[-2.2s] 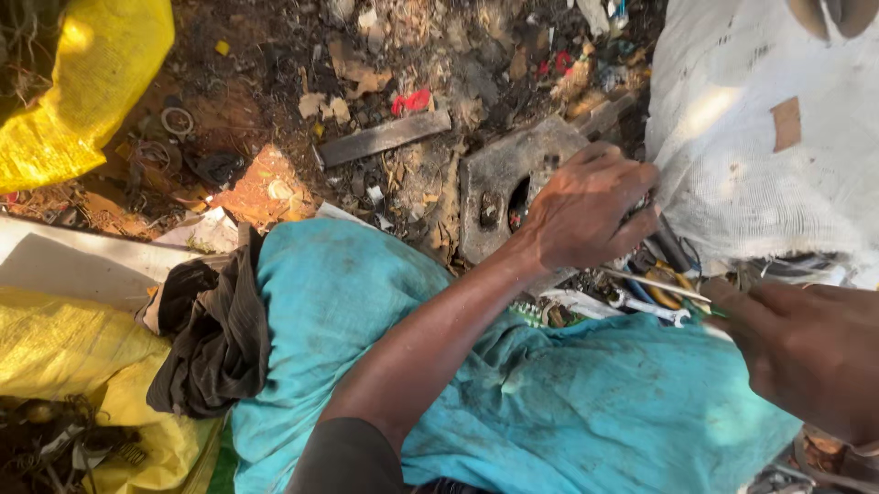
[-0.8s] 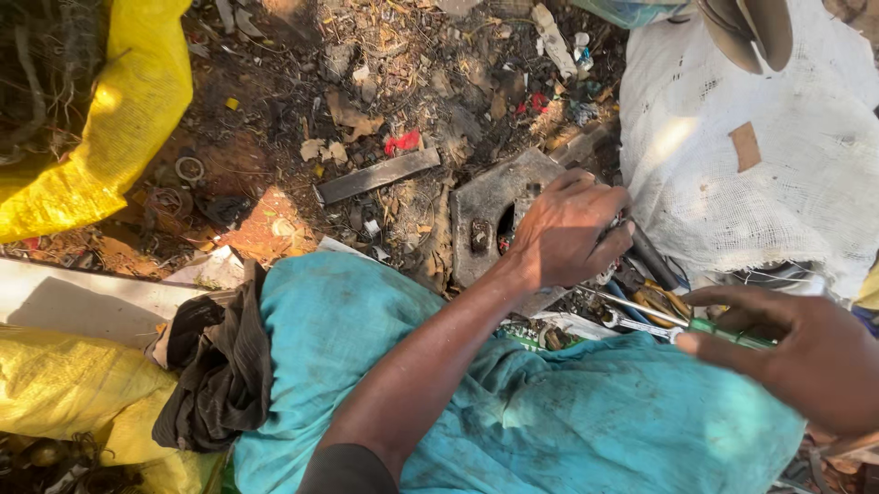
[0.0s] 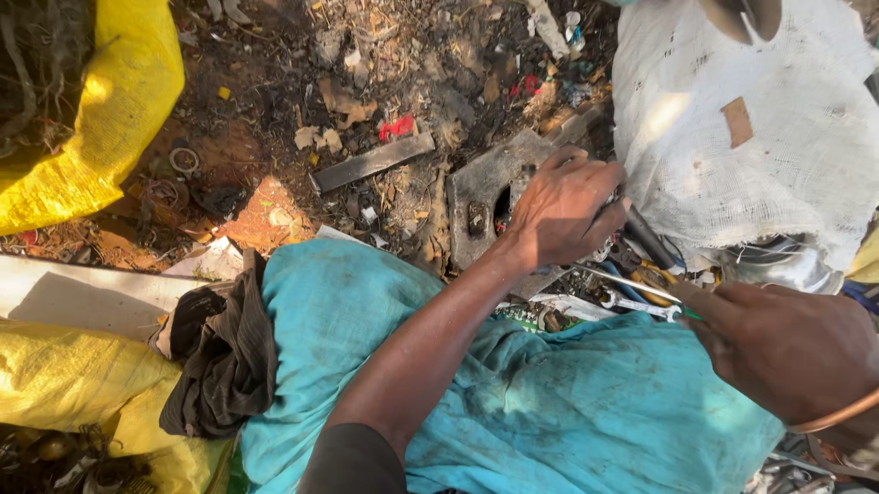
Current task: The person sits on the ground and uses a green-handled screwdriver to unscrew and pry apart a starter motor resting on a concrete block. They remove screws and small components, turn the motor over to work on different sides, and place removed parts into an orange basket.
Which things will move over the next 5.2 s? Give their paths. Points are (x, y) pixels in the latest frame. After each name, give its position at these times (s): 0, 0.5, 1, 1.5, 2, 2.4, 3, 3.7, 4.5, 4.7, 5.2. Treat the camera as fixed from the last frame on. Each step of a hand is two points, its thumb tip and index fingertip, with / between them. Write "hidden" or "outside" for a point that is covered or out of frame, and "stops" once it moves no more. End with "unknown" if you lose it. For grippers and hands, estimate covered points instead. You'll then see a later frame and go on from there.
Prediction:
green-handled screwdriver: (684, 305) (682, 304) (673, 297) (671, 278) (662, 285) (680, 298) (680, 289) (682, 292) (677, 281) (673, 287) (672, 287)
left hand: (621, 204)/(609, 193) (620, 193)/(608, 194) (623, 191)/(610, 193) (615, 194)/(606, 195) (616, 193)/(608, 190) (618, 194)/(608, 193) (614, 196)/(604, 197) (616, 193)/(609, 190) (611, 192)/(608, 181) (608, 190)/(604, 180) (605, 193)/(607, 171)
right hand: (690, 324)/(688, 285) (677, 328)/(672, 279) (681, 331)/(683, 295) (706, 321)/(685, 271) (710, 309)/(668, 266) (686, 321)/(680, 275) (694, 320)/(694, 291) (681, 314)/(699, 299) (717, 278)/(749, 249) (714, 308)/(735, 290) (700, 311)/(713, 266)

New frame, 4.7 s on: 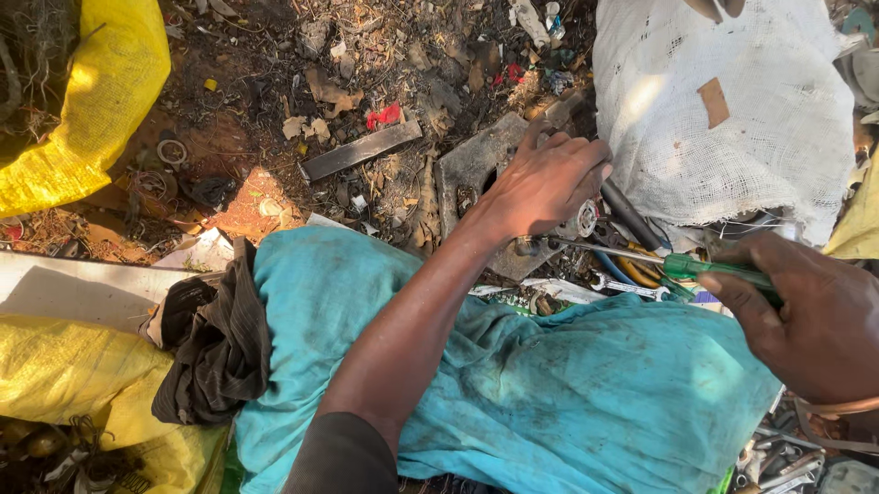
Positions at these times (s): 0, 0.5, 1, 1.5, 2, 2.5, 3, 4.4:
green-handled screwdriver: (669, 263) (666, 258) (668, 243) (663, 238) (672, 222) (665, 224) (672, 219) (694, 226)
twin-cylinder metal motor assembly: (575, 206) (574, 203) (568, 191) (554, 190) (546, 185) (547, 189) (550, 188) (556, 191)
left hand: (601, 171)/(597, 162) (599, 175)/(600, 153) (585, 177)/(588, 119) (528, 170)/(528, 151) (547, 238)/(529, 222) (548, 242)/(528, 234) (548, 244)/(531, 233) (553, 238)/(539, 234)
right hand: (709, 281)/(730, 263) (694, 279)/(705, 236) (708, 251)/(738, 251) (699, 243)/(723, 252) (635, 206)/(677, 193) (612, 218)/(642, 198) (614, 218)/(645, 200) (614, 226)/(635, 203)

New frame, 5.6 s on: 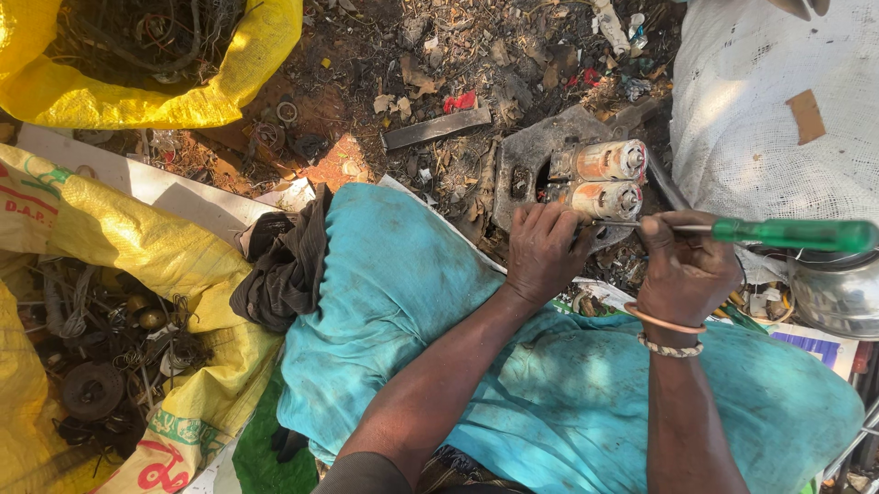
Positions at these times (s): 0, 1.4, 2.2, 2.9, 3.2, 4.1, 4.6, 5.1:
green-handled screwdriver: (732, 229) (735, 231) (743, 228) (743, 226) (761, 221) (750, 220) (753, 220) (761, 224)
left hand: (594, 232)/(578, 223) (621, 241)/(633, 216) (599, 232)/(600, 188) (603, 234)/(585, 183) (600, 233)/(586, 186) (602, 234)/(587, 188) (602, 236)/(591, 202) (606, 235)/(591, 209)
right hand: (651, 214)/(673, 211) (776, 228)/(829, 204) (787, 236)/(808, 219) (767, 238)/(799, 216) (812, 205)/(842, 209) (782, 232)/(802, 221) (706, 220)/(754, 182) (688, 214)/(726, 208)

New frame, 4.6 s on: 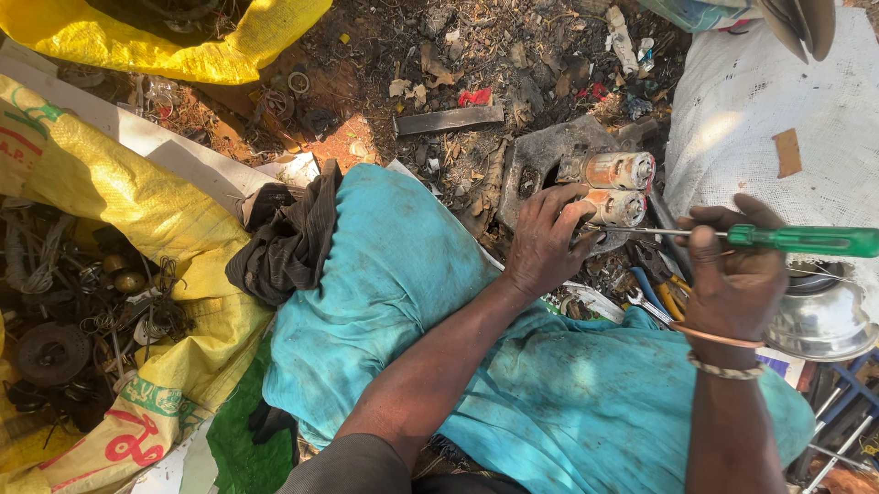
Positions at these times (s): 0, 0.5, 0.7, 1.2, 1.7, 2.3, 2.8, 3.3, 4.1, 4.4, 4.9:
green-handled screwdriver: (739, 236) (743, 241) (740, 240) (754, 227) (651, 188) (639, 170) (716, 234) (707, 224) (696, 222) (676, 221) (673, 205)
twin-cylinder metal motor assembly: (610, 188) (610, 189) (610, 189) (609, 188) (603, 184) (600, 174) (586, 160) (583, 162) (581, 171) stops
left hand: (594, 240)/(590, 206) (598, 240)/(588, 213) (596, 240)/(586, 216) (599, 239)/(598, 219) (600, 237)/(598, 222) (586, 221)/(576, 207) (579, 203)/(564, 191) (577, 209)/(562, 198) (577, 216)/(563, 209) stops
right hand: (698, 232)/(742, 202) (679, 226)/(713, 224) (678, 248)/(714, 231) (699, 219)/(721, 214) (615, 198)/(638, 195) (596, 190)/(639, 179) (714, 220)/(696, 218) (676, 216)/(711, 210) (665, 216)/(700, 205) (620, 213)/(658, 197) (618, 208)/(643, 195)

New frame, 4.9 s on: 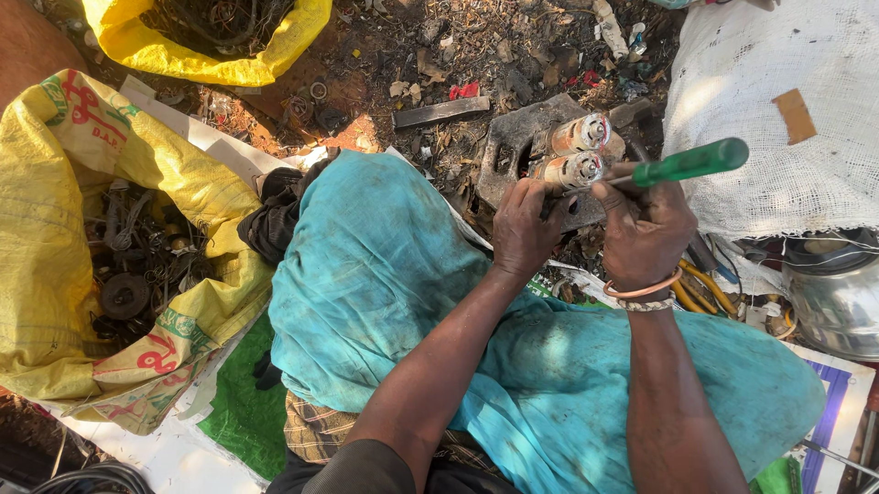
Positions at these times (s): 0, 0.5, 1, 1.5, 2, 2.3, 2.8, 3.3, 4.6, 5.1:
green-handled screwdriver: (651, 173) (653, 174) (658, 180) (656, 166) (611, 161) (616, 171) (602, 168) (595, 166) (576, 200) (579, 208)
left hand: (571, 201)/(551, 191) (570, 204)/(551, 193) (569, 205)/(548, 193) (566, 201)/(554, 192) (572, 205)/(564, 177) (560, 192)/(551, 183) (572, 207)/(556, 201) (561, 206)/(549, 198) (551, 215)/(539, 191) (544, 210)/(532, 191)
right hand: (595, 181)/(618, 165) (602, 183)/(622, 156) (596, 181)/(615, 162) (625, 166)/(631, 154) (590, 173)/(599, 166) (592, 180)/(602, 169) (582, 187)/(605, 166) (575, 187)/(602, 164) (557, 199)/(581, 216) (559, 202)/(582, 220)

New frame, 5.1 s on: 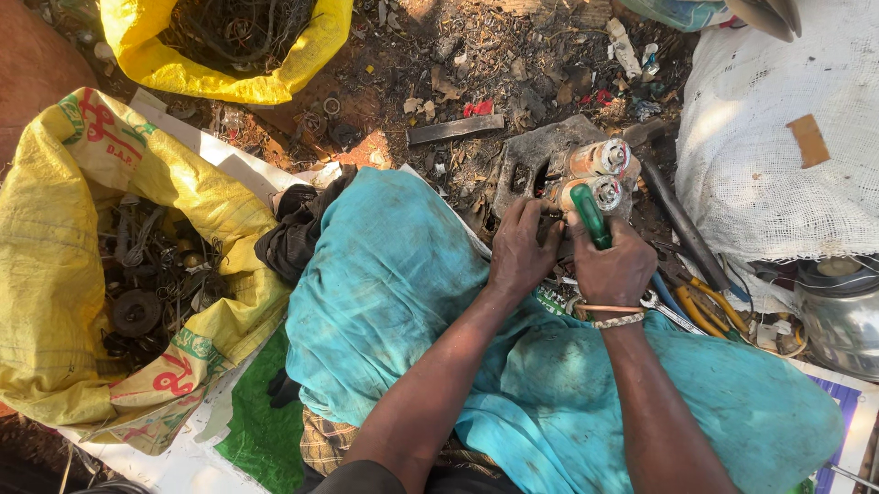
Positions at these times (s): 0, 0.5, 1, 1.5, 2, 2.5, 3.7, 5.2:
green-handled screwdriver: (595, 225) (601, 228) (604, 230) (607, 243) (654, 233) (760, 230) (695, 205) (757, 293)
twin-cylinder metal motor assembly: (591, 176) (591, 175) (591, 175) (589, 176) (589, 176) (596, 181) (617, 194) (626, 218)
left hand: (559, 226)/(547, 207) (559, 226)/(552, 209) (558, 226)/(551, 215) (578, 257)/(578, 242) (164, 271)/(116, 256) (562, 230)/(605, 156) (599, 235)/(640, 198) (601, 266)/(638, 175)
right hand: (574, 219)/(597, 236) (579, 219)/(600, 233) (588, 218)/(604, 232) (574, 234)/(575, 227) (625, 237)/(637, 233) (778, 244)/(807, 223) (712, 231)/(772, 208) (751, 312)/(740, 262)

